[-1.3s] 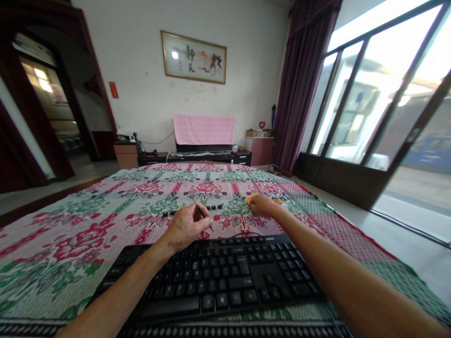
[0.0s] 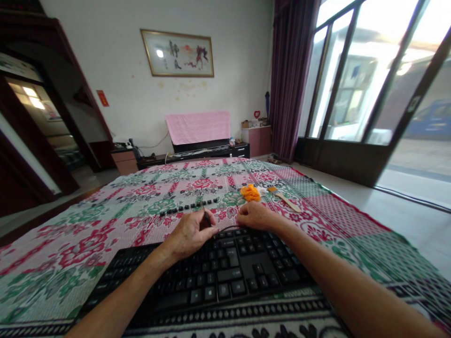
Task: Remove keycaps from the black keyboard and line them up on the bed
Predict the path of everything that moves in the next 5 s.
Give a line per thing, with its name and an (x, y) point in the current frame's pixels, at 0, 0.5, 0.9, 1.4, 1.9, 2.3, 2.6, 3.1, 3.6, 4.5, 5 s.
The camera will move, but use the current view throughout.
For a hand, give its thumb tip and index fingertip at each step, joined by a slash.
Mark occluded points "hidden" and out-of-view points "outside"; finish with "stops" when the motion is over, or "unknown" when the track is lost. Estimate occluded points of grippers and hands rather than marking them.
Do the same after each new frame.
wire keycap puller: (207, 219) (205, 219) (202, 218) (212, 221) (202, 217) (201, 216) (202, 216) (199, 211) (196, 209) (198, 212) (204, 217)
black keycap: hidden hidden hidden hidden (213, 232) (212, 231) (212, 231) (220, 217) (223, 199) stops
left hand: (216, 229)/(215, 227) (213, 230)/(213, 229) (211, 227)/(210, 224) (214, 231)/(216, 231) (211, 223)/(209, 220) (211, 222)/(209, 220) (211, 222)/(209, 219) (208, 216)/(205, 214) (208, 217)/(205, 215) (209, 219)/(206, 216) (216, 226)/(214, 222)
right hand: (241, 219)/(244, 226) (231, 217)/(232, 224) (231, 219)/(232, 226) (230, 219)/(233, 226) (225, 222)/(222, 229) (220, 231)/(214, 233) (220, 232)/(214, 232) (226, 217)/(223, 217) (227, 199)/(224, 199) (228, 201)/(226, 204) (239, 212)/(239, 220)

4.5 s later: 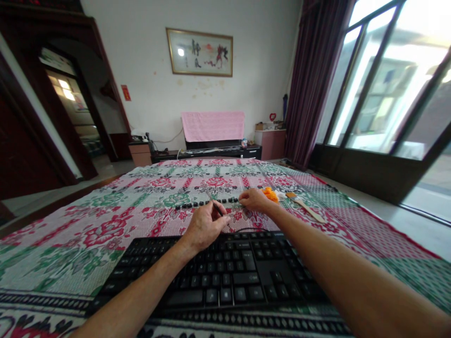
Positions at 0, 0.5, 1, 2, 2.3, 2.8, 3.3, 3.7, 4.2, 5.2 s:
wire keycap puller: (217, 209) (223, 215) (227, 218) (234, 219) (229, 217) (225, 213) (224, 211) (220, 208) stops
black keycap: hidden hidden hidden hidden hidden (236, 230) (238, 226) (241, 207) (241, 199) (241, 200)
left hand: (229, 218)/(225, 215) (235, 226)/(233, 221) (236, 230)/(235, 227) (240, 230)/(241, 230) (238, 225)/(238, 223) (235, 220)/(232, 217) (234, 217)/(231, 214) stops
right hand: (244, 202)/(242, 205) (257, 214)/(256, 223) (255, 214)/(256, 223) (249, 219)/(250, 226) (248, 220)/(246, 225) (243, 231)/(236, 229) (247, 227)/(238, 227) (248, 208)/(244, 210) (245, 199)/(243, 198) (245, 199)/(243, 197)

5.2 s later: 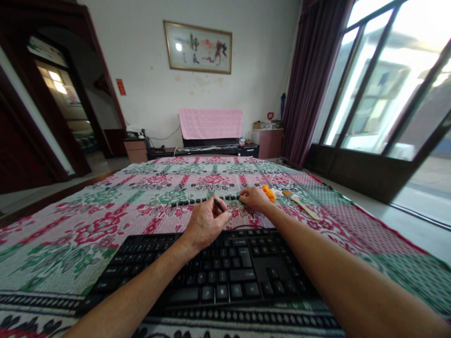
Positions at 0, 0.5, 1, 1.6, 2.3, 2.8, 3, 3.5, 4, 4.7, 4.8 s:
wire keycap puller: (218, 205) (221, 207) (222, 209) (230, 215) (237, 212) (242, 216) (232, 212) (238, 217) (230, 214) (229, 209) (229, 209)
left hand: (229, 214)/(226, 211) (232, 216)/(229, 213) (234, 218)/(231, 215) (240, 227)/(240, 223) (242, 223)/(245, 221) (246, 228)/(248, 228) (242, 222)/(241, 220) (244, 226)/(245, 225) (240, 222)/(238, 219) (240, 214)/(237, 213) (240, 214)/(236, 213)
right hand: (242, 197)/(240, 195) (249, 204)/(250, 208) (246, 206)/(248, 210) (255, 213)/(252, 215) (254, 214)/(251, 215) (253, 215)/(254, 219) (253, 215)/(254, 219) (253, 216)/(253, 219) (253, 217)/(253, 220) (251, 220)/(245, 220) (249, 223)/(242, 221)

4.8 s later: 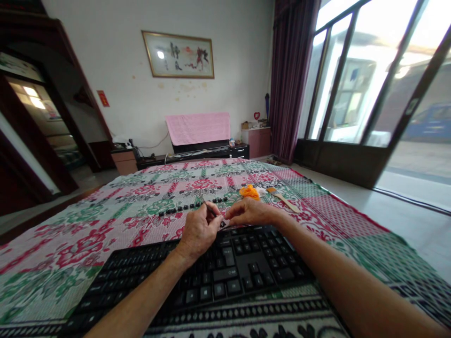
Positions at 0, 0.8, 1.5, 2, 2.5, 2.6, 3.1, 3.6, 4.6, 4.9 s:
wire keycap puller: (211, 212) (207, 209) (208, 207) (209, 209) (209, 210) (209, 210) (208, 209) (202, 204) (225, 218) (227, 218)
black keycap: (223, 223) (229, 214) (229, 197) stops
orange cloth: (249, 192) (249, 192) (249, 192) (254, 187) (259, 183) (258, 186) stops
left hand: (221, 216)/(218, 215) (219, 213)/(217, 212) (217, 213)/(216, 212) (219, 215)/(218, 213) (220, 216)/(218, 215) (220, 216)/(218, 215) (219, 214)/(217, 212) (212, 211)/(209, 208) (233, 226)/(234, 223) (235, 226)/(237, 225)
right hand: (232, 223)/(226, 222) (235, 215)/(232, 216) (235, 198)/(233, 197) (241, 196)/(237, 194) (249, 192)/(246, 190) (247, 193)/(243, 191) (243, 195)/(239, 196) (248, 204)/(251, 209) (247, 208)/(248, 211) (247, 211)/(246, 216)

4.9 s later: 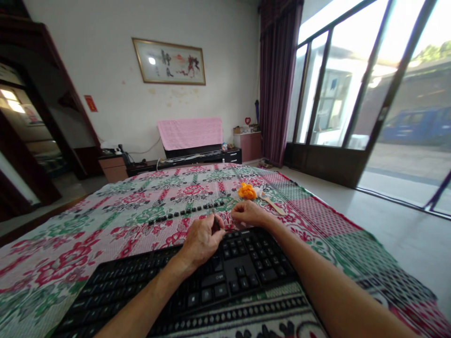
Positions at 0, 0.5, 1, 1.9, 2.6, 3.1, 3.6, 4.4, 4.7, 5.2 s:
wire keycap puller: (216, 223) (211, 218) (212, 220) (206, 215) (204, 215) (205, 216) (206, 216) (216, 220) (221, 223) (230, 220)
black keycap: hidden hidden hidden (210, 229) (221, 202) (222, 202) (222, 201) stops
left hand: (223, 231)/(225, 230) (221, 227)/(220, 224) (221, 226)/(221, 225) (216, 221)/(214, 218) (214, 222)/(213, 219) (214, 222)/(213, 220) (215, 223)/(214, 220) (226, 228)/(226, 225) (229, 229)/(230, 226) (232, 229)/(236, 228)
right hand: (235, 215)/(235, 220) (233, 215)/(233, 221) (232, 217)/(231, 221) (227, 229)/(222, 231) (231, 201)/(229, 201) (232, 202)/(231, 204) (232, 202)/(230, 202) (239, 209)/(239, 213) (239, 209)/(240, 213) (233, 212)/(235, 216)

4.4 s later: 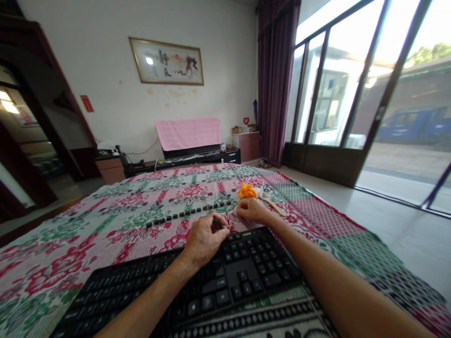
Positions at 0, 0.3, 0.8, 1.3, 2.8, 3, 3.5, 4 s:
wire keycap puller: (216, 223) (221, 225) (230, 222) (220, 218) (206, 212) stops
black keycap: hidden hidden hidden hidden (226, 224) (237, 209) (235, 201) (235, 201)
left hand: (226, 230)/(227, 227) (229, 232)/(230, 229) (233, 232)/(236, 231) (229, 226)/(229, 223) (216, 218)/(213, 215) (217, 218)/(214, 215) stops
right hand: (239, 210)/(240, 214) (239, 210)/(240, 214) (233, 213)/(235, 217) (235, 214)/(236, 217) (234, 225)/(229, 227) (240, 211)/(237, 213) (239, 201)/(237, 201) (239, 202)/(237, 201)

